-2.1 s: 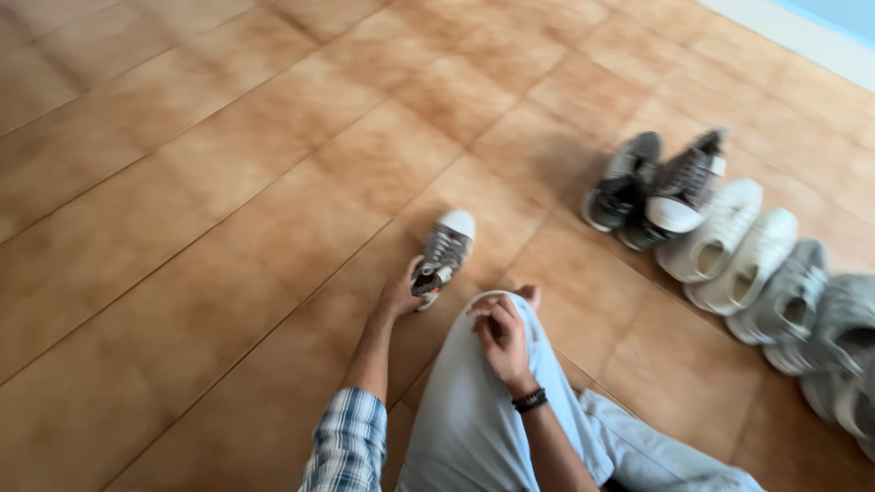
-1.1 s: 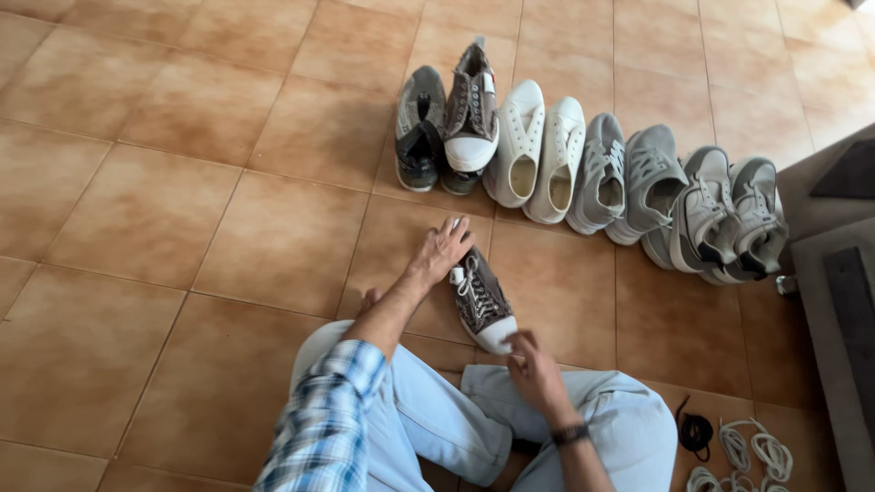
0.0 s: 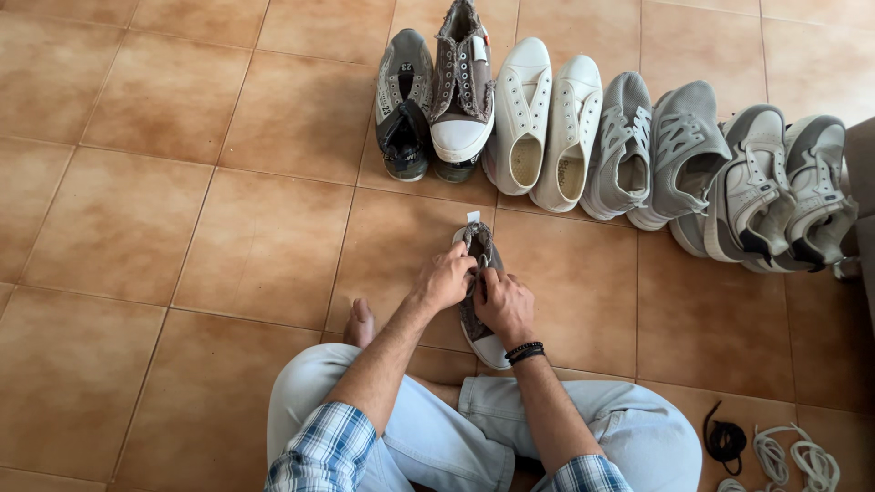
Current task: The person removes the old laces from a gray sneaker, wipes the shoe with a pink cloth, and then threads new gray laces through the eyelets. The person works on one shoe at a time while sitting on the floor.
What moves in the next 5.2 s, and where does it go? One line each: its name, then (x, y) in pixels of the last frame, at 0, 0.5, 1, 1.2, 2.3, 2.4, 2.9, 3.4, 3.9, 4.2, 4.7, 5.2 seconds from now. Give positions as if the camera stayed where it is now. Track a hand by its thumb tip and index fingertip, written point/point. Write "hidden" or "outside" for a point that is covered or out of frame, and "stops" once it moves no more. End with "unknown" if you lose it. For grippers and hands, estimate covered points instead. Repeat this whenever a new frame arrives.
gray shoelace: (476, 276) (483, 278) (481, 281) (481, 282) (479, 284) (479, 284) (475, 280) (483, 287) stops

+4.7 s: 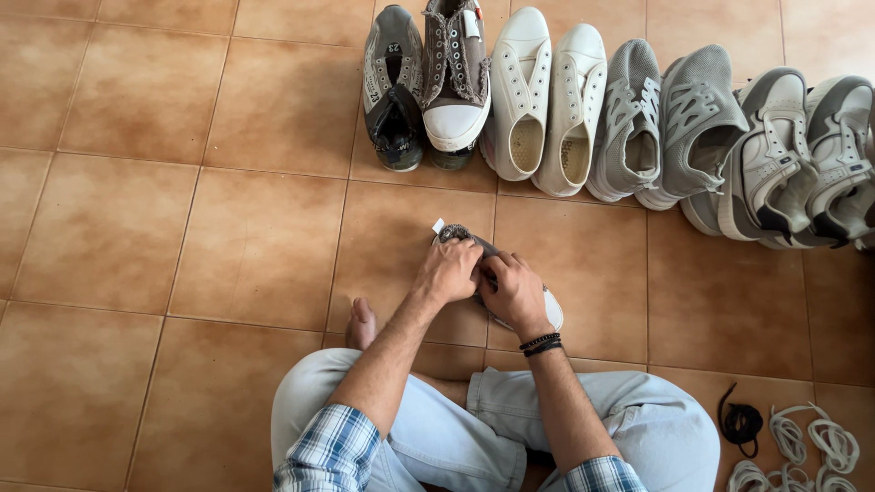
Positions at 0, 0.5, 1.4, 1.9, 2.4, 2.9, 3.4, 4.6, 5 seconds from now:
left hand: (470, 270)/(472, 261) (478, 267)/(473, 261) (480, 260)/(474, 255) (478, 258)/(471, 255) (481, 267)/(477, 261) (465, 246)/(460, 244) (472, 262)/(475, 259) (475, 255)/(469, 239) (475, 232)/(470, 231)
right hand: (482, 277)/(486, 268) (485, 272)/(489, 266) (485, 274)/(490, 262) (486, 273)/(488, 269) (485, 278)/(488, 264) (490, 271)/(497, 269) (490, 274)/(495, 271) (495, 260)/(494, 253) (509, 256)/(508, 254)

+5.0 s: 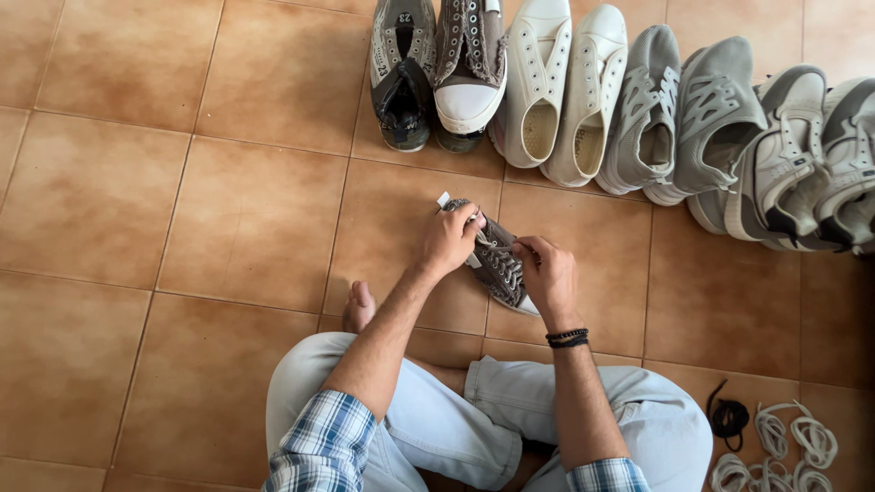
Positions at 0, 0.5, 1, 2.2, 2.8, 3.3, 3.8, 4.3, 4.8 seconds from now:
gray canvas sneaker with white toe cap: (498, 262) (519, 268) (506, 260) (502, 260) (497, 272) (495, 274) (488, 281) (486, 273) (486, 274)
gray shoelace: (498, 253) (529, 257) (519, 246) (490, 251) (499, 263) (495, 264) (490, 268) stops
left hand: (484, 218)/(478, 217) (495, 258)/(494, 242) (483, 254)/(484, 233) (401, 159)/(395, 159) (483, 252)/(487, 242) (481, 260)/(482, 242) (482, 272)/(487, 254) (479, 266)/(485, 248) (479, 259)/(485, 244)
right hand: (519, 245)/(518, 243) (585, 228)/(584, 239) (608, 217)/(599, 204) (519, 239)/(522, 226) (512, 248)/(509, 237) (511, 253)/(492, 234) (522, 249)/(508, 241) (495, 260)/(500, 252) (500, 261)/(496, 253)

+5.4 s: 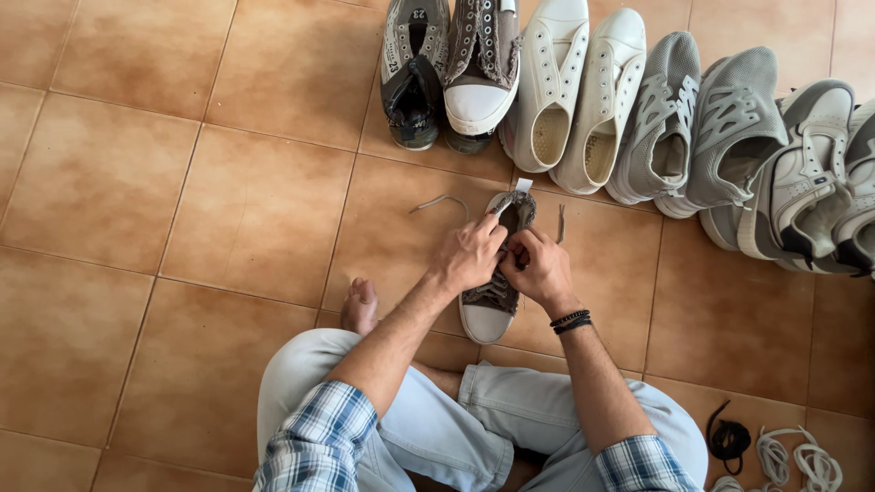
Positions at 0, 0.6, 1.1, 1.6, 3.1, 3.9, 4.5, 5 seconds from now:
gray shoelace: (498, 268) (498, 264) (501, 262) (496, 254) (498, 256) (500, 257) stops
left hand: (492, 251)/(495, 241) (499, 249)/(494, 241) (489, 246)/(491, 231) (495, 234)/(495, 239) (482, 240)/(478, 237) (506, 255)/(510, 232) (507, 241)/(491, 239) (507, 256)/(503, 257)
right hand: (508, 254)/(513, 246) (505, 252)/(509, 244) (514, 253)/(512, 245) (521, 253)/(511, 246) (536, 249)/(526, 240) (539, 249)/(519, 240) (542, 240)/(524, 229) (521, 244)/(512, 250)

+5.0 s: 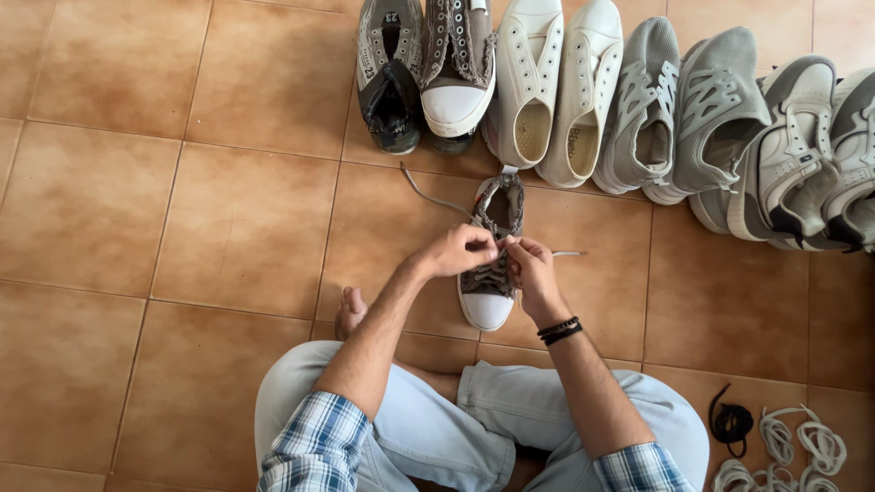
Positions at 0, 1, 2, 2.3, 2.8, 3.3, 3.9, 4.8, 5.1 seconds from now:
gray shoelace: (495, 253) (472, 260) (484, 261) (484, 256) (485, 254) (489, 256) (492, 265) (503, 262) (504, 258)
left hand: (497, 255)/(493, 256) (484, 249)/(463, 266) (478, 248)/(486, 231) (469, 249)/(478, 240) (466, 245)/(478, 238) (479, 255)/(485, 241) (511, 246)/(503, 244) (503, 253)/(506, 245) (501, 241)/(501, 241)
right hand: (510, 242)/(502, 249) (474, 262)/(471, 267) (499, 254)/(502, 248) (501, 256)/(507, 246) (501, 243)/(502, 238) (510, 258)/(512, 257) (495, 260)/(506, 243) (506, 248)/(509, 256) (535, 233)/(534, 251)

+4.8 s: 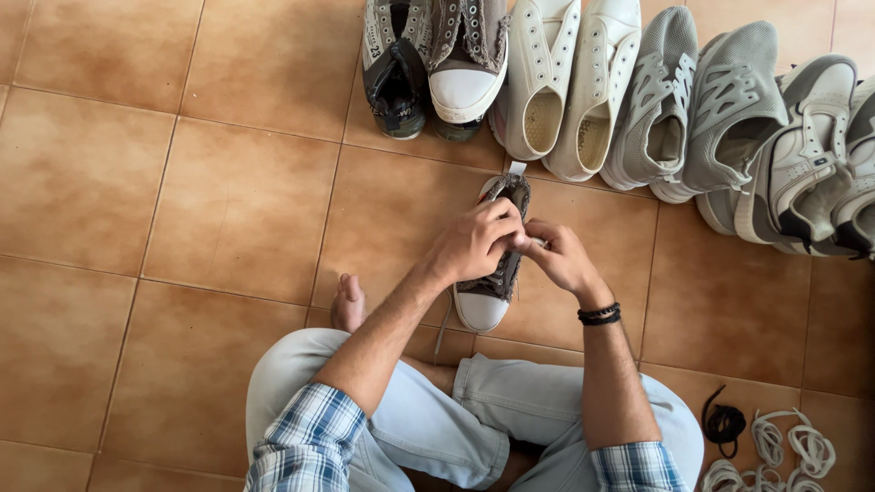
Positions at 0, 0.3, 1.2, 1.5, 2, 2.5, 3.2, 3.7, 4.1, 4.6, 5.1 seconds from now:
gray shoelace: (509, 250) (511, 246) (505, 255) (514, 252) (498, 264) (502, 252) (501, 253) (502, 241) (494, 242) (496, 251) (476, 243)
left hand: (510, 241)/(514, 234) (508, 228)/(508, 228) (507, 242)/(512, 238) (499, 237)/(506, 228) (493, 252)/(492, 225) (499, 248)/(498, 241) (509, 241)/(504, 236) (496, 233)/(499, 232) (498, 212)/(502, 209) (494, 230)/(502, 226) (409, 194)/(416, 178)
right hand: (513, 237)/(515, 245) (545, 222)/(541, 240) (519, 247)/(527, 244) (569, 237)/(583, 240) (512, 250)/(513, 226) (524, 239)/(521, 223) (518, 232)/(514, 224) (515, 235)/(513, 228) (511, 238)/(511, 222) (508, 231)/(508, 223) (515, 233)/(511, 221)

